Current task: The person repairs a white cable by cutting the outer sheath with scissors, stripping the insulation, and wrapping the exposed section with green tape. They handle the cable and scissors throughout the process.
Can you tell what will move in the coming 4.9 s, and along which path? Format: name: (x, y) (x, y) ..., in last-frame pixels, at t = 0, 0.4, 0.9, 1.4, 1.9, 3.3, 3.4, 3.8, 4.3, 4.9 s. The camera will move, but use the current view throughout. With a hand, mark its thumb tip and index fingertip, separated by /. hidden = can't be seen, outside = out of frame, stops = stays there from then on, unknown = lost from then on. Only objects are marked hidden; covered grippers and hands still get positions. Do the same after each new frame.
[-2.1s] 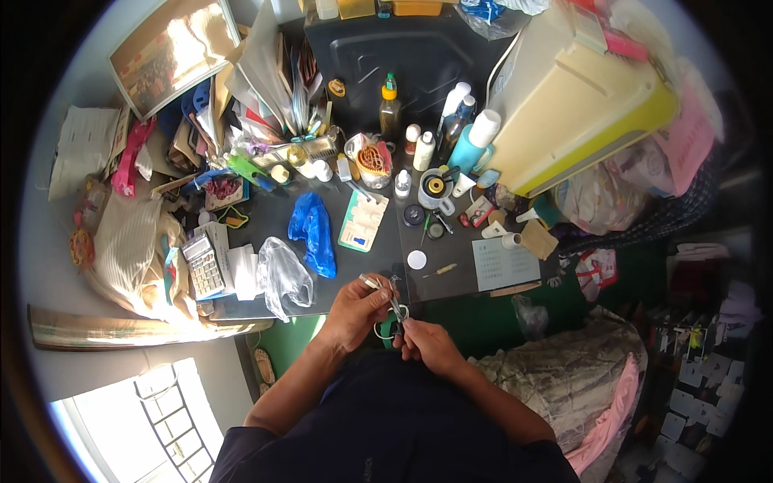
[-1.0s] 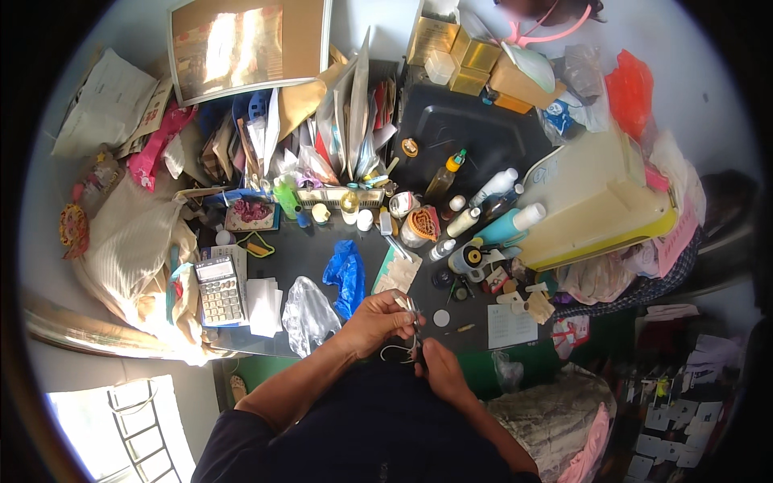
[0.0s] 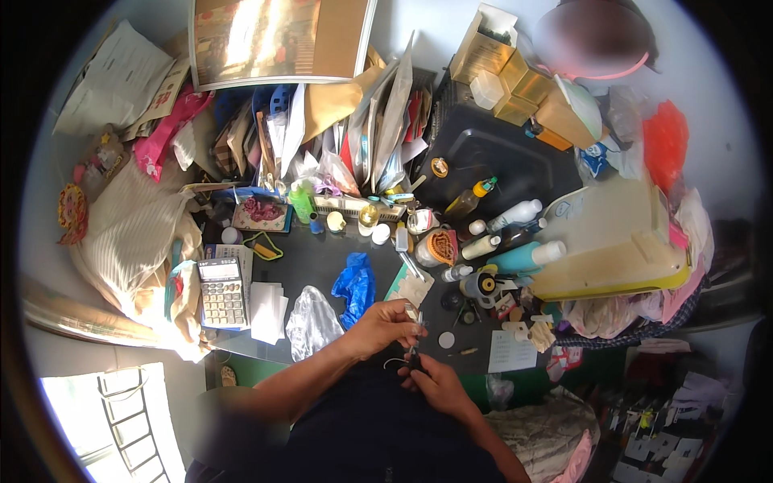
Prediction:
left hand: (418, 327)/(421, 325) (421, 326)/(423, 324) (409, 313)/(409, 311) (410, 313)/(410, 312) (409, 314)/(408, 315) (407, 304)/(410, 303) (404, 303)/(407, 301) (399, 300)/(403, 298) stops

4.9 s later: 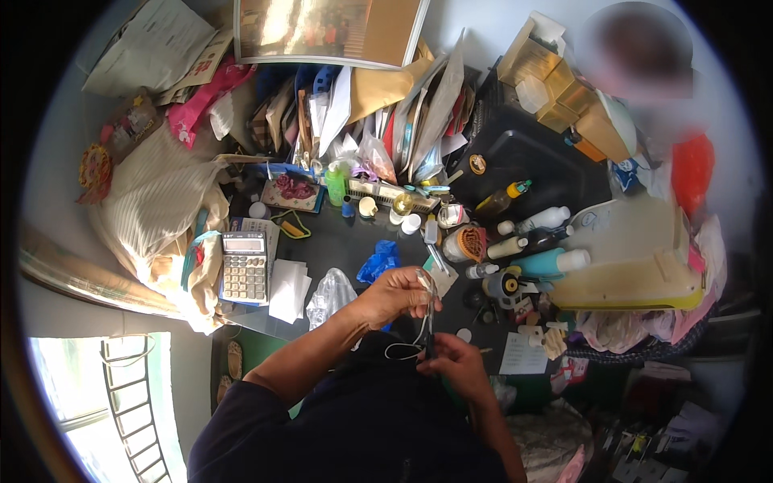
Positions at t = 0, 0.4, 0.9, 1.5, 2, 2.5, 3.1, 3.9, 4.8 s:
left hand: (429, 294)/(430, 292) (426, 288)/(428, 288) (420, 282)/(423, 279) (426, 286)/(426, 284) stops
right hand: (427, 362)/(427, 337) (430, 363)/(427, 336) (438, 352)/(429, 331) (441, 354)/(430, 332) (436, 360)/(435, 334) (439, 364)/(442, 335) (437, 362)/(437, 340) (430, 363)/(442, 357) (431, 362)/(436, 350)

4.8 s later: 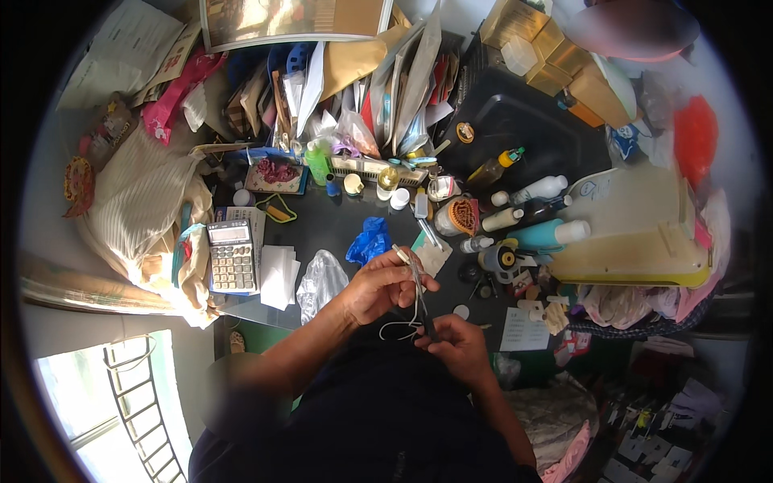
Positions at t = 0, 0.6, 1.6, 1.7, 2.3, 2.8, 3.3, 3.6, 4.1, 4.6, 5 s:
black-handled scissors: (425, 315) (429, 312) (474, 378) (476, 382) (518, 424) (545, 429) (573, 408) (584, 396) (594, 391) (598, 390) (600, 392)
white cable: (413, 316) (414, 315) (486, 361) (490, 366) (555, 413) (563, 428) (597, 395) (604, 383) (611, 380) stops
left hand: (408, 269)/(417, 266) (410, 265)/(419, 263) (490, 339)/(492, 345) (496, 344)/(497, 350) (551, 409)/(549, 410) (575, 416)/(572, 419) (597, 397)/(595, 402) (604, 383)/(602, 387) (614, 372)/(610, 381) stops
right hand: (424, 345)/(429, 332) (427, 343)/(429, 328) (462, 407)/(466, 384) (463, 410)/(468, 387) (501, 444)/(510, 436) (531, 446)/(537, 440) (562, 420)/(569, 414) (576, 411)/(580, 404) (587, 407)/(590, 402) (593, 406)/(594, 401) (596, 407)/(596, 401)

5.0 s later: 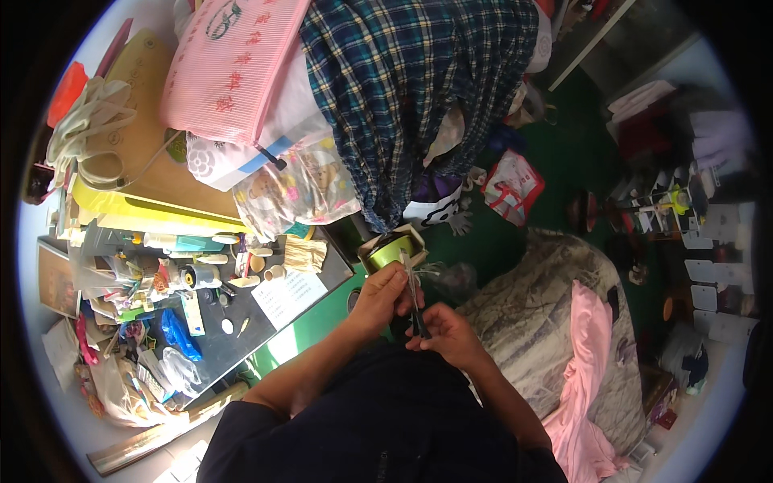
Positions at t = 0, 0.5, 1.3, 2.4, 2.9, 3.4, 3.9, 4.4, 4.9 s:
black-handled scissors: (415, 308) (416, 304) (419, 300) (432, 302) (425, 301) (420, 301) (428, 298) stops
white cable: (417, 274) (417, 267) (417, 275) (427, 287) (424, 275) stops
left hand: (400, 270)/(411, 286) (402, 266)/(409, 283) (405, 268)/(410, 281) (418, 282)/(418, 295) (411, 277)/(414, 292) stops
right hand: (417, 338)/(420, 325) (417, 333)/(421, 316) (429, 332)/(427, 317) (438, 333)/(429, 320) (440, 325)/(431, 322) (430, 326)/(432, 320) (443, 322)/(436, 322) (435, 330)/(437, 320) (435, 332)/(436, 322)

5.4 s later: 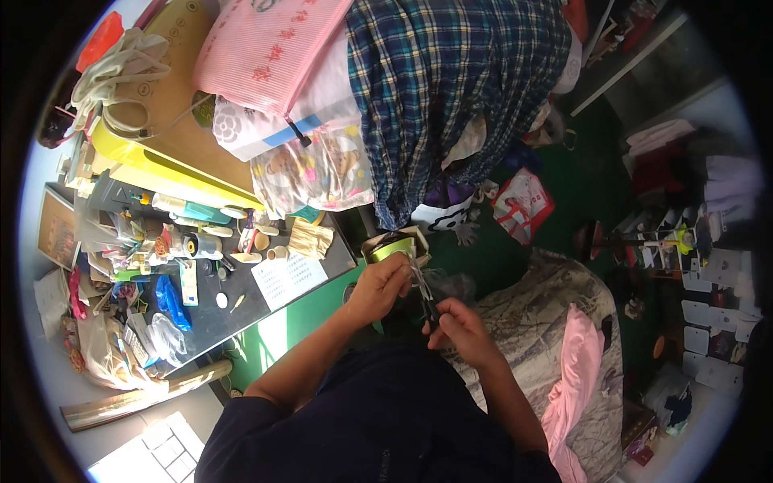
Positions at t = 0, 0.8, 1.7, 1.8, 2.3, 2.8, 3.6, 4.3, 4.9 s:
black-handled scissors: (428, 299) (453, 276) (436, 267) (431, 269) (421, 283) (447, 305) (322, 302) (269, 279) (269, 279)
white cable: (418, 274) (400, 271) (375, 277) (377, 277) (391, 270) (381, 254) (384, 320) (362, 297) (409, 301)
left hand: (407, 268)/(404, 280) (394, 261)/(397, 274) (376, 270)/(383, 280) (379, 271)/(387, 280) (387, 255)/(399, 257) (385, 249)/(396, 253) (380, 294)/(387, 301) (364, 291)/(369, 298) (398, 299)/(395, 304)
right hand: (440, 316)/(431, 318) (450, 300)/(447, 301) (451, 275)/(447, 286) (447, 277)/(443, 288) (438, 286)/(432, 299) (464, 313)/(457, 321) (337, 299)/(346, 303) (374, 312)/(382, 310) (412, 309)/(418, 312)

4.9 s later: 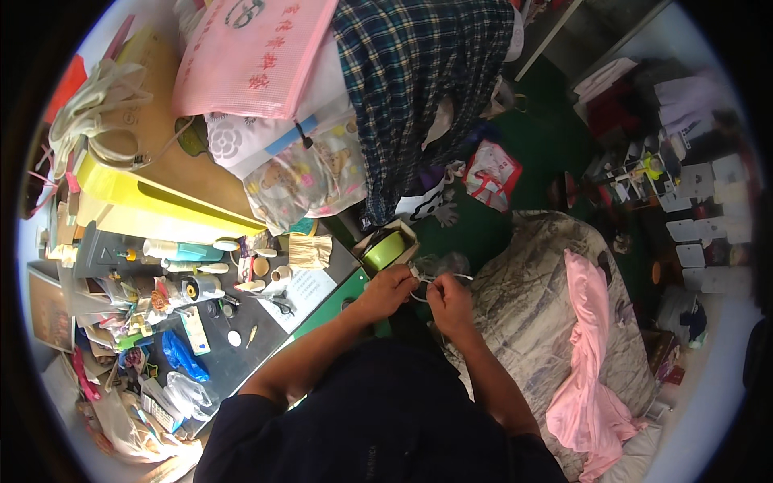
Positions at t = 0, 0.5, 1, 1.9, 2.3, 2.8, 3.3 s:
white cable: (425, 280) (428, 268) (427, 261) (425, 261) (420, 265) stops
left hand: (415, 281)/(413, 287) (427, 283)/(424, 283) (421, 276)/(419, 278) (415, 266)/(410, 269) (413, 269)/(409, 282) (406, 272)/(404, 280) (394, 275)/(391, 279)
right hand: (430, 287)/(436, 288) (427, 270)/(424, 273) (426, 257)/(420, 265) (428, 254)/(428, 267) (429, 252)/(427, 263) (443, 242)/(442, 258) (491, 222)/(481, 228)

